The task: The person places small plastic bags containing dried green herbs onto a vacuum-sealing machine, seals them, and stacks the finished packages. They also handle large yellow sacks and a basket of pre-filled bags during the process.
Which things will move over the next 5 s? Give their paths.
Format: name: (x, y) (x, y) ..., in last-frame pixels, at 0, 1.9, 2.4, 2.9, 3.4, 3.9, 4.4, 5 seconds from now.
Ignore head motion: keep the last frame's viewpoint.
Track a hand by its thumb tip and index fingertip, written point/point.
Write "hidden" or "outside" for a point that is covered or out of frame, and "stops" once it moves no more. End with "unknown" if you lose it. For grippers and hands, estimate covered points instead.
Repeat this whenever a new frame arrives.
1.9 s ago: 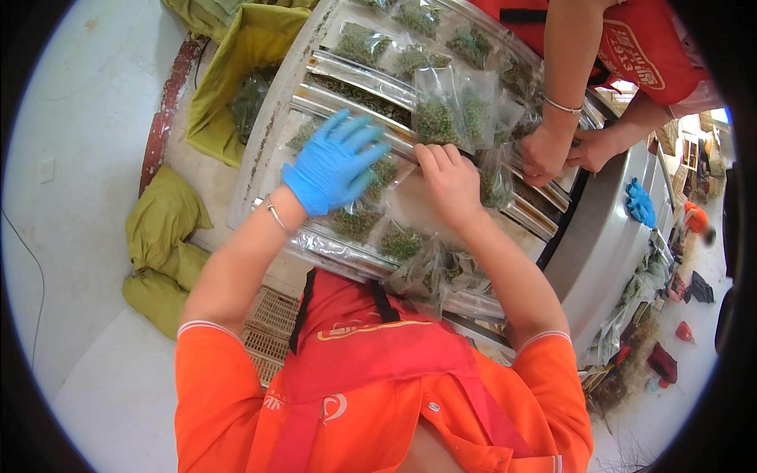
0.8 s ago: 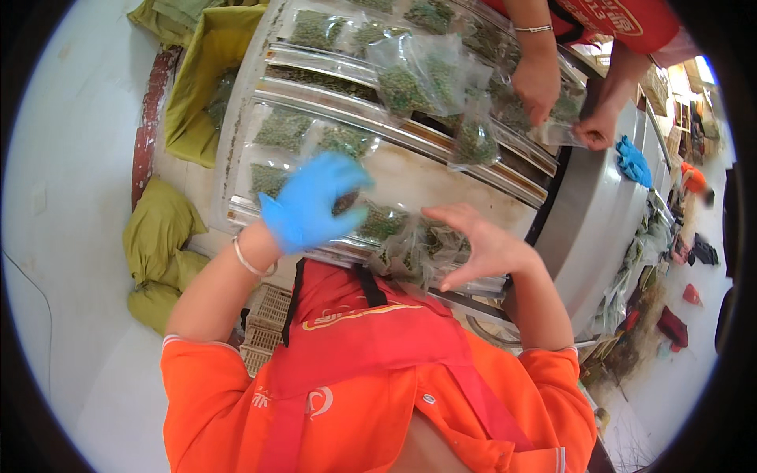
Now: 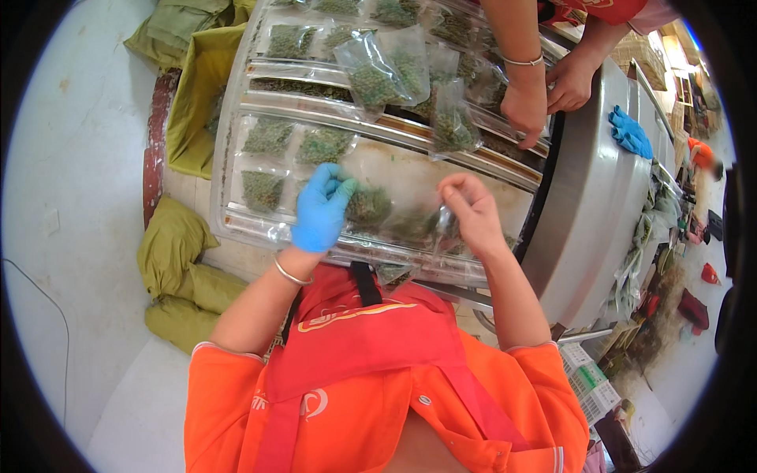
small clear bag of herbs: (368, 205) (374, 163) (370, 156) stops
small clear bag of herbs: hidden (419, 184) (441, 170) (420, 197) (419, 187) (437, 184) (490, 176) (476, 204)
left hand: (354, 184)/(350, 180) (373, 183)/(390, 146) (444, 165)/(440, 146) (421, 162)/(415, 155) (422, 213)/(435, 168) (439, 201)/(451, 162) (486, 167)/(485, 155) (471, 188)/(479, 159)
right hand: (435, 194)/(434, 184) (401, 142)/(412, 127) (475, 136)/(475, 131) (468, 182)/(471, 182) (470, 165)/(474, 156) (491, 141)/(499, 141) (512, 175)/(513, 161) (501, 186)/(509, 177)

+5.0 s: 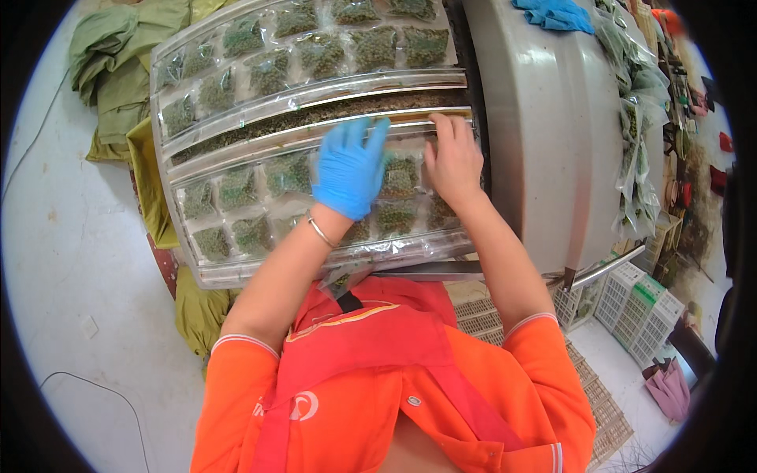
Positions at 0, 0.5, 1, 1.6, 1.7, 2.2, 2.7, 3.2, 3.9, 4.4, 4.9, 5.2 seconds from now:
steel vacuum sealer lid: (558, 124) (558, 124) (558, 124) (558, 124) (558, 124) (558, 124) (558, 124) (558, 124) (558, 124) (558, 124) (610, 138) (647, 181)
small clear bag of herbs: (399, 175) (399, 158) (393, 155) (393, 155) (393, 155) (393, 155) hidden hidden hidden hidden hidden hidden
small clear bag of herbs: (343, 280) (343, 280) (340, 281) (451, 198) (455, 201) (442, 162) (439, 153) (413, 160) (411, 159) (444, 175) (483, 196) hidden
left hand: (392, 160)/(384, 127) (405, 177)/(403, 138) (363, 161)/(371, 125) (440, 185)/(438, 186) (435, 173)/(437, 182) (449, 192)/(443, 151) (442, 177)/(439, 137) (405, 179)/(402, 141) (408, 181)/(400, 139) (535, 235)/(549, 184) (579, 271)/(579, 260) (560, 362)/(567, 341)
right hand: (430, 142)/(433, 128) (419, 115)/(421, 109) (364, 276)/(360, 261) (487, 154)/(494, 157) (490, 158)/(496, 160) (459, 133)/(464, 116) (457, 117)/(454, 109) (420, 133)/(409, 123) (416, 132)/(416, 127) (620, 295)/(638, 280) (612, 232)/(615, 228) (625, 293)/(633, 296)

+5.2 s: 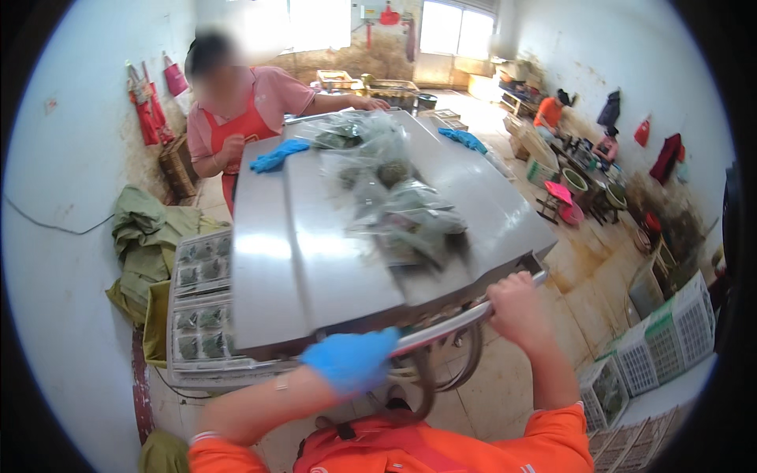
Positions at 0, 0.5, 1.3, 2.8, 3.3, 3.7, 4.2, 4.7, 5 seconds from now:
steel vacuum sealer lid: (373, 225) (252, 281) (258, 292) stops
bunch of vacuum-sealed herb packs: hidden (433, 270) (433, 270) (470, 247) (517, 249) (512, 245) (504, 225) hidden hidden
left hand: (390, 365)/(384, 346) (211, 402)/(208, 399) (245, 421)/(249, 410) (442, 261)/(442, 266) (500, 255)/(501, 264) (503, 255)/(488, 261) (522, 255)/(512, 251) (471, 288)/(457, 279) (399, 321)/(384, 311)
right hand: (487, 310)/(496, 304) (278, 399)/(279, 387) (305, 392)/(301, 377) (485, 250)/(485, 250) (530, 249)/(515, 259) (527, 240)/(520, 244) (527, 209)/(524, 208) (528, 146)/(508, 143) (389, 233)/(370, 234)

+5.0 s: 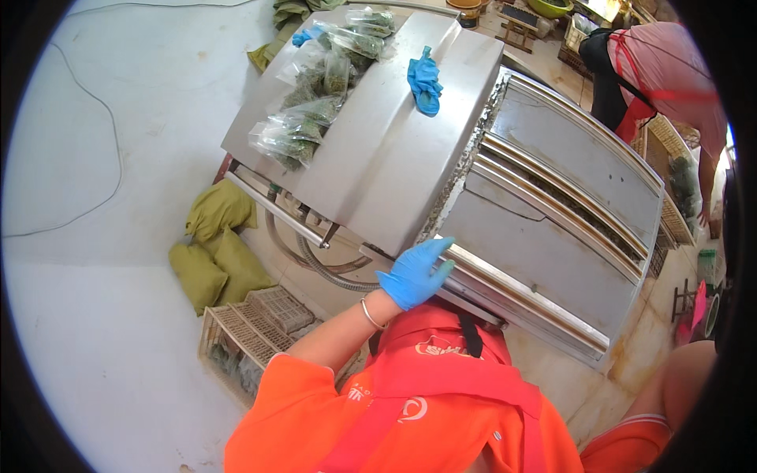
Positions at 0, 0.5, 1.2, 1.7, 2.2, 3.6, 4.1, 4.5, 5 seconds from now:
larger clear bag of herbs: hidden hidden hidden hidden hidden (509, 243) (495, 252) (493, 245) (489, 219)
left hand: (451, 264)/(452, 239) (444, 257)/(451, 233) (490, 268)/(484, 221) (481, 263)/(480, 215) (509, 234)/(507, 230) (486, 273)/(486, 270) (456, 266)/(456, 257) (453, 262)/(462, 246) (447, 240)/(455, 210)
right hand: (483, 192)/(472, 164) (498, 118)/(496, 94) (634, 250)/(636, 242) (575, 318)/(605, 314) (565, 305)/(582, 293) (545, 289)/(546, 286) (508, 291)/(511, 286) (497, 288)/(496, 280) (488, 269)/(503, 253)

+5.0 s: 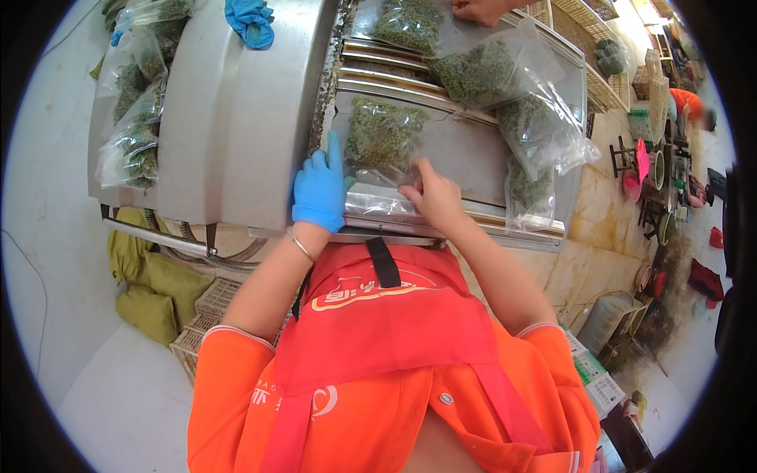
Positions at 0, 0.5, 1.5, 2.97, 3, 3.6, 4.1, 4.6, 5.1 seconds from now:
larger clear bag of herbs: (531, 190) (531, 190) (531, 190) (507, 197) (507, 199) (488, 198) (482, 206) (486, 133) (474, 160)
left hand: (345, 177)/(342, 140) (382, 238)/(397, 202) (359, 214)/(377, 203) (492, 189)/(507, 199) (492, 192)/(505, 201) (478, 208)/(477, 203) (460, 225)/(457, 197) (440, 171)/(451, 127) (420, 188)/(440, 157)
right hand: (404, 190)/(415, 167) (432, 248)/(426, 230) (411, 220)/(413, 214) (517, 245)/(515, 218) (514, 246)/(511, 220) (521, 225)/(519, 226) (502, 241)/(496, 233) (504, 187)/(505, 169) (497, 205)/(496, 191)

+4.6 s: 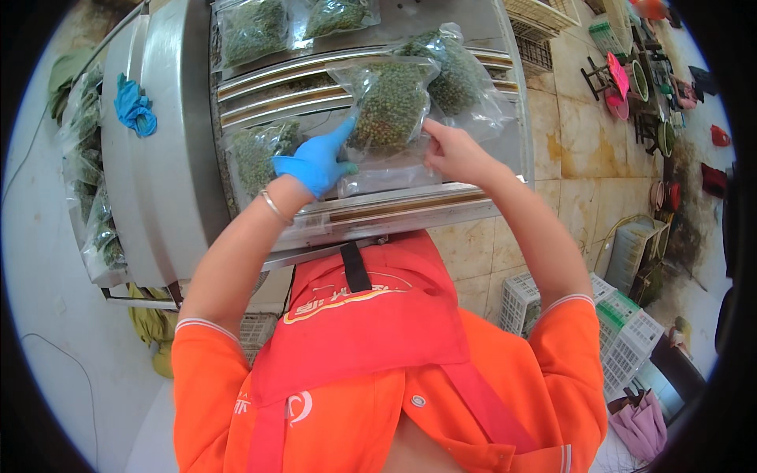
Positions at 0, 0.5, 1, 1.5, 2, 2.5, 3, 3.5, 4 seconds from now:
larger clear bag of herbs: (388, 112) (386, 146) (384, 145) (388, 148) (381, 150) (386, 139) stops
larger clear bag of herbs: (457, 80) (457, 80) (457, 80) (457, 80) (457, 80) (457, 80) (439, 80) (474, 100) (497, 137)
left hand: (350, 171)/(348, 121) (340, 194)/(351, 155) (342, 194)/(347, 167) (354, 214)/(360, 206) (347, 225)/(347, 222) (388, 227)/(393, 206) (442, 146)/(444, 99) (454, 94)/(447, 75) (449, 89)/(451, 84)
right hand: (429, 163)/(423, 142) (428, 183)/(424, 169) (431, 194)/(433, 180) (437, 217)/(433, 207) (426, 219)/(425, 212) (462, 185)/(482, 156) (475, 105)/(475, 88) (515, 93)/(502, 80) (536, 97)/(535, 96)

